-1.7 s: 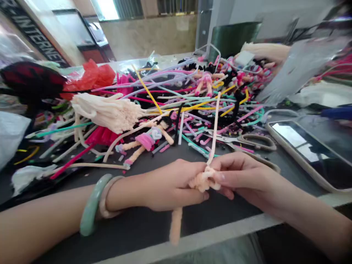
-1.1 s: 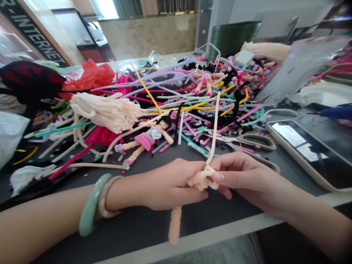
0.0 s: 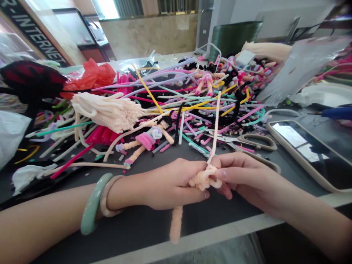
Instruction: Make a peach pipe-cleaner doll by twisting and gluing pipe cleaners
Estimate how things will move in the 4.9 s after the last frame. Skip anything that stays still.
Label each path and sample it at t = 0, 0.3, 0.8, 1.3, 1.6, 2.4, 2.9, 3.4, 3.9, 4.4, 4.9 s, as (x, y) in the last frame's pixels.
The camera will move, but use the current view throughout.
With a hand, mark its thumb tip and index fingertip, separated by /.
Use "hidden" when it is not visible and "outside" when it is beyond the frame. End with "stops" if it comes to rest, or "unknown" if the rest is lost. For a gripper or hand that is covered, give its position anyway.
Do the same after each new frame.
left hand: (207, 194)/(228, 197) (207, 195)/(226, 195) (206, 194)/(227, 199) (208, 195)/(220, 196) (208, 194)/(215, 194) (209, 198)/(215, 194) (208, 197)/(217, 195) (206, 197)/(225, 196) (207, 196)/(224, 197) (208, 195)/(208, 192) (207, 195)/(209, 192)
right hand: (211, 173)/(218, 186) (210, 172)/(218, 189) (208, 165)/(215, 186) (207, 169)/(218, 188) (208, 171)/(217, 189) (208, 173)/(217, 192) (208, 173)/(218, 194) (209, 172)/(221, 194) stops

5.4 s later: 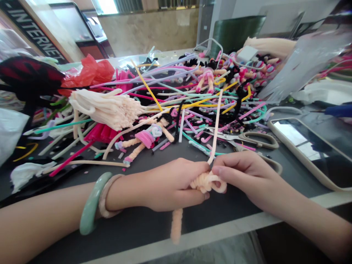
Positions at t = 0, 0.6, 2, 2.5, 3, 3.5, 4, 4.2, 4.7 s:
left hand: (209, 194)/(210, 191) (208, 194)/(210, 191) (209, 195)/(212, 192) (208, 195)/(215, 193) (209, 195)/(212, 192) (209, 194)/(222, 195) (210, 195)/(212, 189) (216, 198)/(214, 191) (221, 205)/(223, 200)
right hand: (209, 168)/(223, 190) (210, 168)/(223, 191) (209, 169)/(223, 191) (209, 169)/(223, 191) (210, 169)/(223, 192) (210, 166)/(221, 188) (215, 159)/(219, 173) (216, 176)/(211, 172) (223, 187)/(221, 189)

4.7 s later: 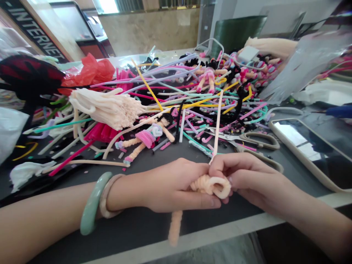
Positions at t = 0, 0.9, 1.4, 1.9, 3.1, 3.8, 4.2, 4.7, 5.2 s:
peach pipe-cleaner doll: (204, 184) (204, 185) (204, 185) (203, 180) (201, 181) (201, 181) (201, 181) (201, 177) (201, 174)
left hand: (222, 206)/(224, 200) (222, 208)/(210, 199) (222, 206)/(220, 203) (223, 201)/(207, 193) (221, 199)/(209, 193) (219, 199)/(206, 194) (220, 200)/(206, 195) (218, 194)/(208, 188) (218, 191)/(205, 186)
right hand: (224, 188)/(222, 190) (221, 198)/(224, 190) (217, 185)/(224, 191) (212, 182)/(217, 177) (222, 184)/(214, 189) (221, 183)/(216, 190) (220, 182)/(217, 191) (212, 179)/(213, 169) (213, 168)/(214, 166)

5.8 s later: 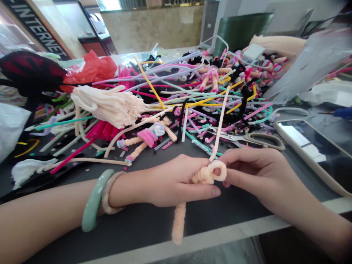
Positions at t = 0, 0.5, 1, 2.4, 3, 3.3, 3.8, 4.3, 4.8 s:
left hand: (222, 193)/(219, 188) (223, 197)/(231, 193) (225, 195)/(228, 196) (225, 204)/(241, 205) (226, 205)/(242, 211) (225, 205)/(238, 206) (224, 198)/(237, 199) (224, 201)/(233, 198) (227, 202)/(235, 203)
right hand: (215, 178)/(213, 176) (218, 181)/(216, 178) (214, 175)/(216, 179) (215, 174)/(226, 189) (215, 178)/(227, 192) (212, 178)/(224, 188) (216, 176)/(212, 178) (222, 180)/(220, 185) (225, 184)/(226, 187)

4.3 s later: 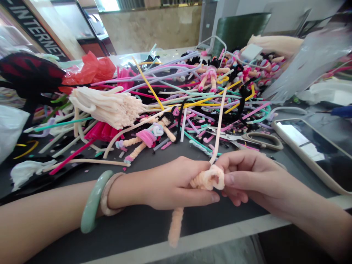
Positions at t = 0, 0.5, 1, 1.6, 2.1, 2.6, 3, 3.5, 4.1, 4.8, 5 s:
peach pipe-cleaner doll: (203, 180) (204, 181) (204, 181) (205, 182) (205, 182) (205, 182) (206, 184) (206, 180) (207, 185) (210, 191) (210, 184)
left hand: (221, 200)/(231, 197) (224, 201)/(233, 202) (225, 201)/(236, 206) (224, 202)/(237, 209) (222, 202)/(238, 209) (221, 201)/(237, 208) (225, 207)/(225, 195) (223, 200)/(235, 201) (223, 210)/(213, 198) (221, 211)/(220, 200) (222, 202)/(220, 194)
right hand: (220, 180)/(218, 184) (222, 183)/(224, 187) (221, 185)/(225, 187) (217, 178)/(226, 189) (223, 183)/(226, 188) (219, 175)/(224, 190) (223, 186)/(225, 192) (231, 178)/(233, 188) (222, 203)/(232, 199) (216, 181)/(237, 208) (224, 168)/(241, 199)

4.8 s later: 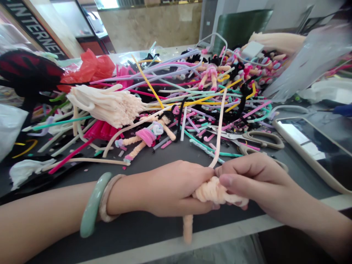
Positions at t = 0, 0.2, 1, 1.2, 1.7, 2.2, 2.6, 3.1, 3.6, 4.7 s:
peach pipe-cleaner doll: (210, 191) (211, 184) (209, 209) (213, 222) (213, 222) (206, 188) (204, 176) (204, 172) (206, 178) (203, 167)
long peach pipe cleaner: (218, 147) (219, 145) (258, 135) (284, 137) (287, 161) (297, 146) (263, 132) (246, 125) (216, 150) (219, 144)
left hand: (222, 211)/(221, 200) (223, 201)/(221, 193) (220, 252)/(212, 216) outside/(212, 218) outside/(218, 214) (223, 219)/(215, 185) (215, 203)/(213, 174) (220, 196)/(213, 185) (233, 199)/(217, 190) (223, 169)/(204, 181)
right hand: (216, 181)/(238, 208) (224, 167)/(242, 199) (216, 180)/(205, 171) (232, 165)/(244, 178) (224, 184)/(223, 194) (226, 164)/(231, 170) (220, 175)/(227, 184) (220, 190)/(214, 194) (227, 208)/(226, 199) unknown

